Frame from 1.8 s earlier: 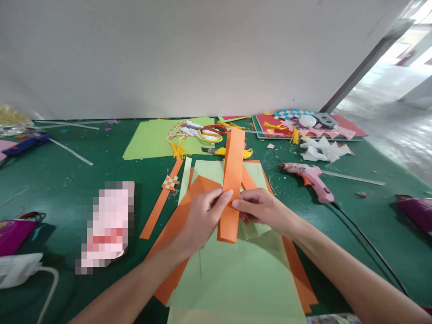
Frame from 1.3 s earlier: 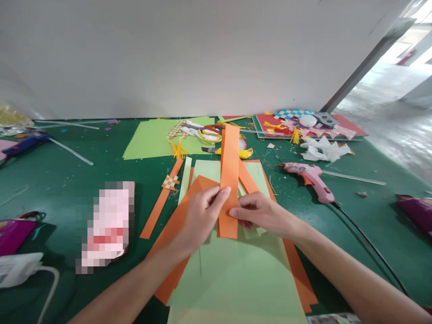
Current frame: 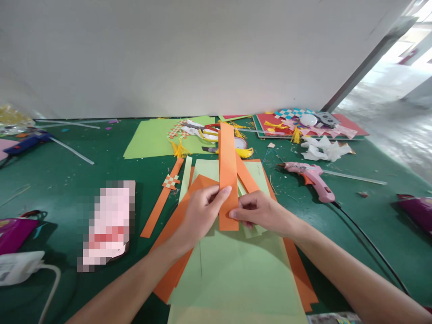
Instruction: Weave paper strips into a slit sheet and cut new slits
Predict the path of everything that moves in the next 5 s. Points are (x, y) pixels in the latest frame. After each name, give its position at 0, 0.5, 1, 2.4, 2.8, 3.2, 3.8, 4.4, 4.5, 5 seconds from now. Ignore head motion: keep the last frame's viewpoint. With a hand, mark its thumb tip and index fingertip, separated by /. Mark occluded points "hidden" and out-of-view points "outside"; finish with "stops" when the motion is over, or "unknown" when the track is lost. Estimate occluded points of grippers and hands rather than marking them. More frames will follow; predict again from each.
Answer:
folded orange paper strip: (228, 177) (237, 170) (241, 164) (252, 172) (255, 171) (250, 165) (243, 164) (253, 161) (257, 159) (249, 171)
left hand: (230, 187)/(211, 204) (236, 193)/(228, 211) (234, 193)/(223, 212) (240, 200)/(226, 218) (241, 202)/(224, 219) (238, 198)/(228, 217) (235, 194)/(226, 215) (235, 197)/(223, 216) (236, 197)/(221, 216) (239, 199)/(225, 220)
right hand: (227, 213)/(247, 224) (235, 200)/(251, 212) (232, 204)/(250, 217) (242, 186)/(257, 198) (244, 186)/(256, 197) (243, 190)/(250, 198) (233, 211)/(237, 216) (233, 210)/(245, 218) (234, 206)/(245, 214) (245, 192)/(254, 199)

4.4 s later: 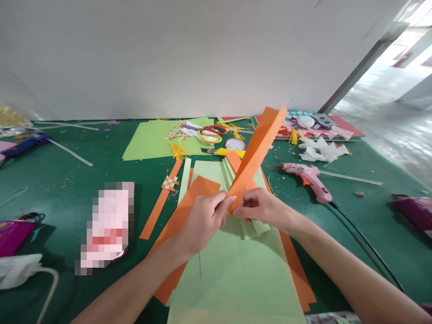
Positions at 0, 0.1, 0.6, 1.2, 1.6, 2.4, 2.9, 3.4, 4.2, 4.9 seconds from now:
folded orange paper strip: (252, 162) (256, 160) (248, 172) (253, 182) (250, 185) (250, 186) (237, 174) (236, 170) (232, 168) (236, 169)
left hand: (234, 198)/(222, 217) (235, 198)/(221, 217) (237, 200)/(224, 220) (244, 212)/(227, 229) (241, 202)/(218, 215) (239, 203)/(218, 216) (230, 193)/(214, 209) (229, 192)/(215, 211) (225, 190)/(212, 208) (228, 193)/(215, 210)
right hand: (232, 211)/(244, 219) (233, 207)/(244, 214) (244, 193)/(253, 200) (248, 186)/(247, 190) (242, 191)/(242, 196) (241, 189)/(244, 196) (229, 219)/(239, 221) (229, 218)/(239, 219) (232, 226)/(234, 227) (234, 215)/(239, 216)

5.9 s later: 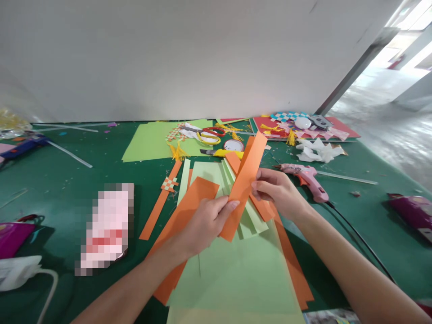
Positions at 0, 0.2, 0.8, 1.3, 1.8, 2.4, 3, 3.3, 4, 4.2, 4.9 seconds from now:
folded orange paper strip: (242, 186) (243, 188) (242, 196) (241, 197) (236, 190) (238, 196) (240, 203) (235, 213) (235, 211) (231, 206) (234, 210)
left hand: (237, 201)/(219, 215) (238, 203)/(219, 217) (238, 203)/(229, 220) (238, 203)/(225, 218) (232, 196)/(222, 213) (234, 200)/(218, 213) (241, 207)/(222, 220) (240, 204)/(237, 222) (238, 203)/(233, 223) (236, 200)/(218, 214) (237, 201)/(218, 214)
right hand: (251, 184)/(257, 188) (253, 180)/(257, 185) (237, 196)/(240, 203) (236, 196)/(238, 204) (239, 200)/(245, 204) (247, 191)/(249, 194) (240, 193)/(247, 201) (236, 198)/(244, 206) (237, 197)/(241, 205) (238, 203)/(239, 205) (250, 183)/(256, 187)

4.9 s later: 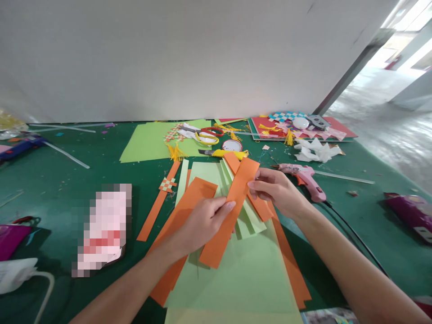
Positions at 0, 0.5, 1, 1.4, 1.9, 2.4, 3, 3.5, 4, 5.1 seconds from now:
folded orange paper strip: (231, 211) (233, 217) (223, 229) (220, 225) (219, 233) (218, 235) (216, 237) (214, 227) (212, 235) (212, 240)
left hand: (234, 202)/(215, 215) (237, 208)/(218, 220) (237, 205)/(234, 225) (235, 201)/(233, 221) (236, 205)/(229, 228) (236, 204)/(229, 230) (243, 212)/(234, 235) (236, 202)/(233, 217) (238, 206)/(235, 230) (242, 213)/(234, 230)
right hand: (247, 183)/(253, 187) (244, 186)/(253, 195) (234, 194)/(244, 205) (237, 203)/(237, 205) (246, 193)/(254, 199) (250, 188)/(257, 194) (245, 189)/(249, 197) (238, 206)/(241, 207) (243, 209)/(237, 213) (238, 194)/(244, 202)

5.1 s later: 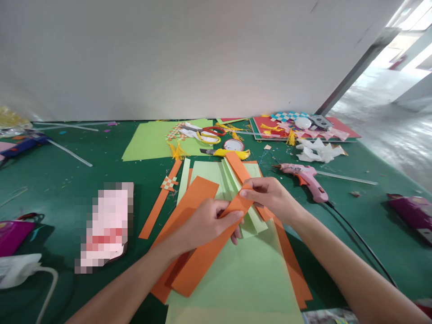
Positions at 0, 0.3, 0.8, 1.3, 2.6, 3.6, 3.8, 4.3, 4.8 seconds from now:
folded orange paper strip: (214, 238) (215, 239) (214, 243) (216, 234) (215, 241) (213, 246) (213, 244) (227, 245) (245, 259)
left hand: (245, 211)/(236, 229) (246, 212)/(238, 229) (244, 207)/(241, 227) (242, 206)/(242, 222) (242, 205)/(245, 228) (243, 205)/(242, 236) (242, 203)/(242, 236) (239, 201)/(227, 222) (232, 194)/(218, 208)
right hand: (240, 192)/(247, 201) (241, 192)/(248, 202) (242, 202)/(253, 205) (241, 207)/(241, 211) (237, 199)/(245, 207) (253, 199)/(255, 202) (263, 184)/(265, 187) (241, 191)/(246, 195) (236, 201)/(237, 203)

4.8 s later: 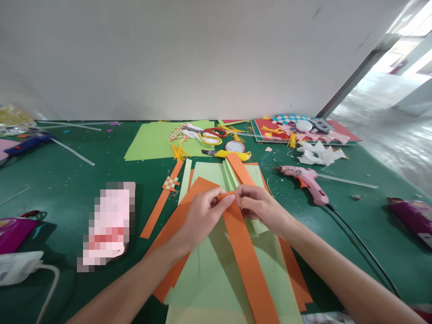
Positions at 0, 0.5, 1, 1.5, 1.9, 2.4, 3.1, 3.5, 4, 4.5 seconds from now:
folded orange paper strip: (247, 259) (239, 234) (230, 217) (227, 209) (225, 202) (218, 191) (203, 171) (205, 173) (235, 204) (236, 204)
left hand: (235, 195)/(220, 208) (220, 181)/(215, 194) (224, 185)/(201, 199) (230, 192)/(214, 205) (231, 195)/(222, 203) (227, 188)/(221, 196) (224, 187)/(214, 199) (222, 184)/(213, 196) (247, 223)/(218, 222) (245, 222)/(216, 224)
right hand: (238, 202)/(239, 204) (236, 206)/(238, 207) (237, 205)/(238, 207) (237, 205)/(239, 207) (238, 205)/(240, 207) (238, 207)/(238, 208) (238, 205)/(238, 207) (239, 196)/(241, 199) (236, 193)/(248, 205) (235, 192)/(249, 205)

